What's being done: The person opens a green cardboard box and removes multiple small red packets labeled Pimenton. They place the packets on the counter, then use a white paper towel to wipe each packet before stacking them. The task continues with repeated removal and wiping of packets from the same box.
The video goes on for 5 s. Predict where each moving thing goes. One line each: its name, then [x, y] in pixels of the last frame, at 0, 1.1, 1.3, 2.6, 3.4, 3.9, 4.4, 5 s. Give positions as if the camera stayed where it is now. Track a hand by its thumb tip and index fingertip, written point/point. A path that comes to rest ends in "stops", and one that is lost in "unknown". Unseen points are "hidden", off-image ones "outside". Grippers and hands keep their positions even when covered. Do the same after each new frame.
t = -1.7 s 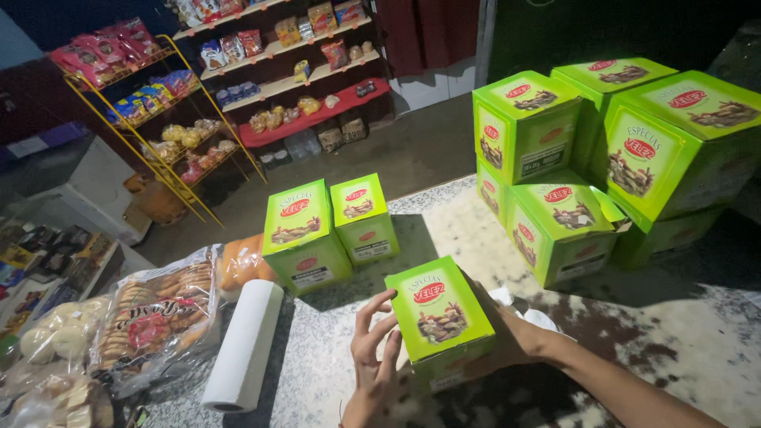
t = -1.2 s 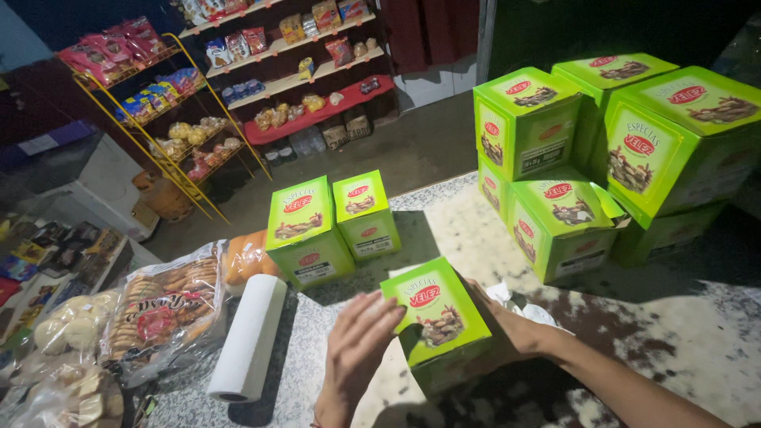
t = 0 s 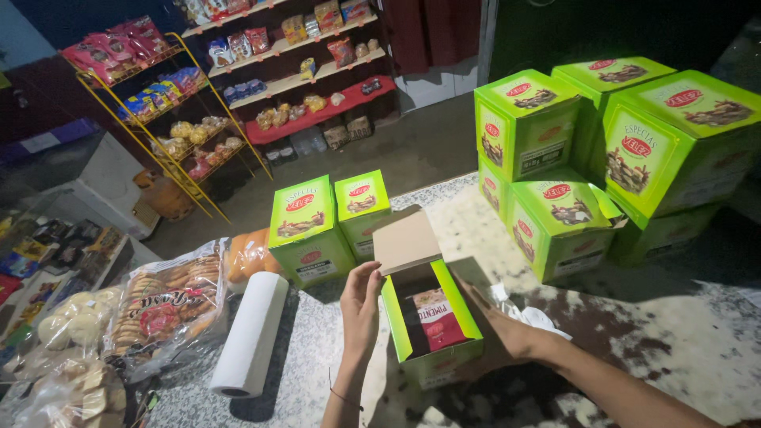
left hand: [378, 280]/[381, 271] [401, 285]/[404, 264] [403, 283]/[403, 267] [405, 294]/[410, 282] [393, 276]/[398, 267] [400, 281]/[398, 275] [406, 309]/[419, 309] [431, 336]/[433, 323]
right hand: [458, 390]/[442, 289] [459, 413]/[448, 297] [457, 424]/[444, 306] unknown

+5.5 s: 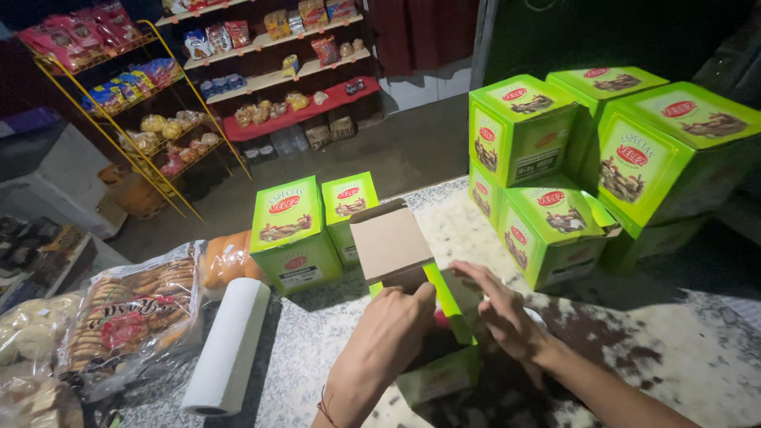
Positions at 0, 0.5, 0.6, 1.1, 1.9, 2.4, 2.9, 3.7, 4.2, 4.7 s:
red Pimenton packet: [435, 327] [435, 327] [435, 327] [435, 327] [435, 327] [435, 327] [435, 327] [443, 324] [438, 313] [437, 310]
left hand: [419, 338]/[426, 321] [420, 338]/[414, 332] [406, 338]/[415, 328] [444, 375]/[418, 327] [381, 327]/[380, 305] [383, 323]/[376, 307] [382, 328]/[372, 307] [431, 363]/[423, 351] [433, 327]/[412, 326] [399, 303]/[412, 305]
right hand: [484, 311]/[455, 271] [428, 313]/[417, 310] [433, 310]/[428, 315] [436, 336]/[428, 324] [455, 298]/[457, 288] [453, 307]/[456, 288] [459, 309]/[460, 292] [442, 272]/[444, 264] [436, 278]/[438, 272] [431, 268]/[410, 263]

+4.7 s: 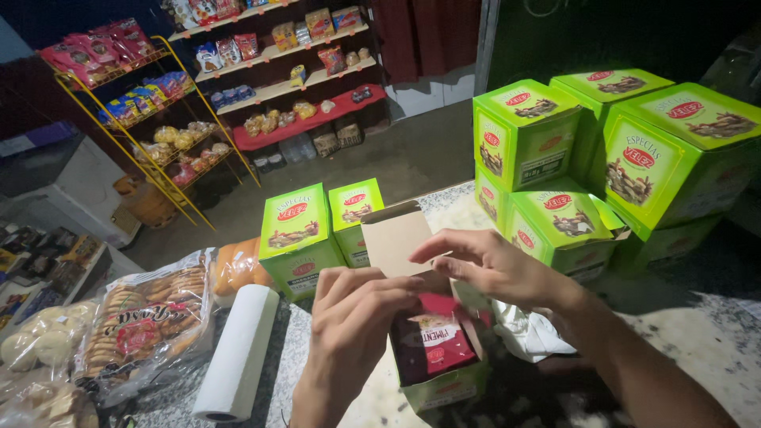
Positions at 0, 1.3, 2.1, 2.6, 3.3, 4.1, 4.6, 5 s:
red Pimenton packet: [428, 309] [324, 300] [356, 365] [366, 381] stops
red Pimenton packet: [436, 342] [436, 342] [436, 342] [436, 342] [436, 331] [436, 315] [422, 263] [408, 257]
left hand: [403, 308]/[416, 310] [337, 302]/[330, 273] [357, 355]/[352, 343] [350, 324]/[350, 317] [387, 326]/[398, 328] [393, 298]/[395, 295] [422, 294]/[415, 256] [399, 277]/[401, 258]
right hand: [435, 274]/[415, 268] [427, 297]/[441, 253] [465, 276]/[454, 260] [450, 284]/[445, 261] [443, 343]/[420, 334] [444, 297]/[429, 280] [447, 256]/[449, 245] [430, 283]/[434, 229]

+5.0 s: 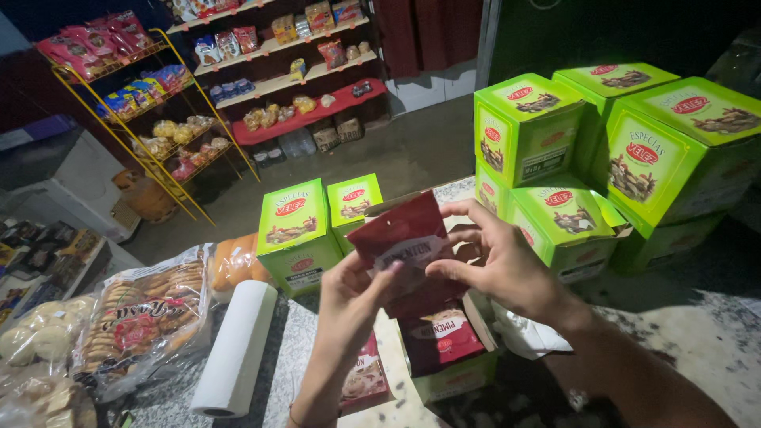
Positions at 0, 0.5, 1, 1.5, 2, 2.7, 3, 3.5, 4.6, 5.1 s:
red Pimenton packet: [408, 254] [332, 296] [360, 355] [358, 363] [363, 369] stops
red Pimenton packet: [446, 335] [446, 335] [446, 335] hidden hidden [442, 305] [440, 287] [401, 266] [382, 269] [324, 322]
left hand: [398, 274]/[400, 255] [350, 295]/[339, 292] [363, 362]/[361, 334] [348, 353]/[340, 339] [369, 342]/[356, 317] [420, 331]/[407, 311] [459, 371]/[425, 255] [407, 288]/[403, 255] [345, 266]/[353, 296] [314, 300]/[312, 309]
right hand: [430, 280]/[434, 226] [431, 266]/[431, 249] [423, 313]/[415, 311] [442, 346]/[438, 356] [437, 342]/[443, 356] [439, 295]/[435, 304] [455, 257]/[437, 244] [444, 255]/[441, 242] [431, 267]/[421, 234] [441, 325]/[423, 332]

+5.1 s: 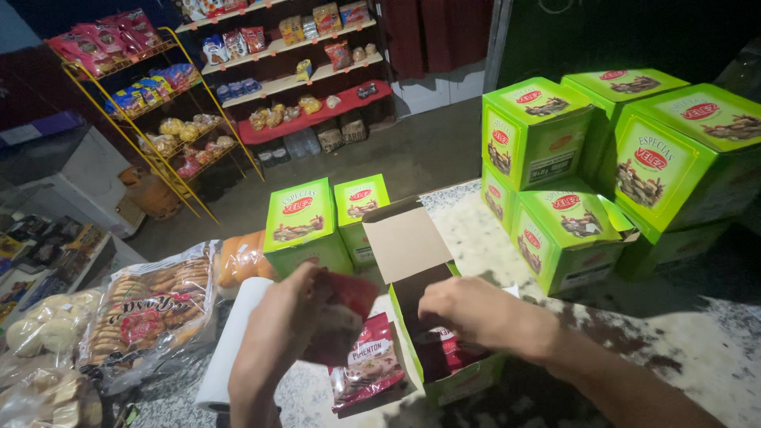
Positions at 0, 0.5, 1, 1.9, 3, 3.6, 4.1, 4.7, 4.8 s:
red Pimenton packet: [337, 317] [348, 348] [335, 365] [315, 375] stops
red Pimenton packet: [455, 347] hidden hidden [428, 307] [408, 242] [403, 246] [406, 239] [380, 249] [361, 253]
left hand: [322, 298]/[319, 306] [330, 328]/[334, 320] [304, 339]/[308, 334] [367, 300]/[366, 296] [403, 279]/[402, 244] [388, 270]/[390, 257] [415, 294]/[391, 251] [358, 268]/[362, 259] [337, 266]/[342, 272]
right hand: [447, 325]/[429, 332] [455, 372]/[451, 357] [449, 366]/[451, 354] [425, 290]/[422, 288] [454, 243]/[449, 197] [433, 287]/[424, 235] [434, 286]/[430, 238] [427, 282]/[424, 256] [429, 275]/[427, 250]

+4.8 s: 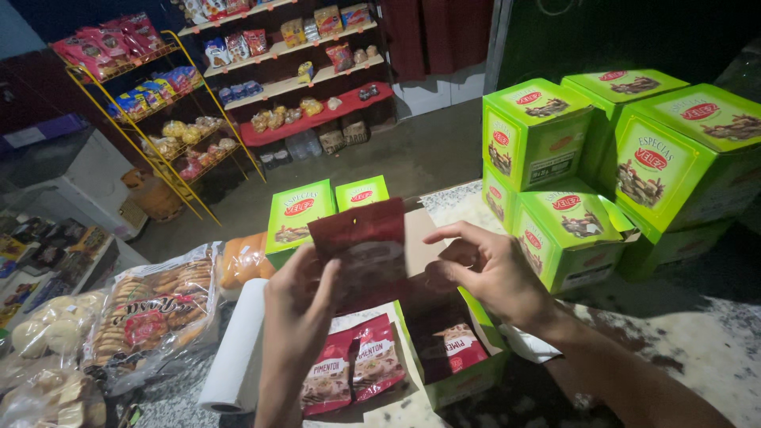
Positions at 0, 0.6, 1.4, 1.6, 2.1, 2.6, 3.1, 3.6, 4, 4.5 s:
red Pimenton packet: [361, 254] [348, 292] [360, 320] [361, 317] [377, 322] stops
red Pimenton packet: [458, 347] [458, 347] hidden hidden hidden [429, 321] [432, 279] [443, 258] [401, 238] [395, 255]
left hand: [338, 268]/[343, 273] [336, 300]/[334, 272] [335, 317]/[340, 309] [346, 315]/[344, 306] [357, 303]/[371, 265] [418, 320]/[402, 274] [449, 337]/[398, 257] [415, 310]/[415, 244] [390, 271]/[395, 267] [399, 270]/[392, 246]
right hand: [430, 277]/[428, 251] [434, 348]/[435, 350] [463, 381]/[460, 363] [463, 380]/[459, 363] [459, 358]/[459, 356] [427, 313]/[430, 312] [442, 257]/[433, 237] [456, 233]/[445, 226] [451, 238]/[449, 204] [437, 280]/[425, 245]

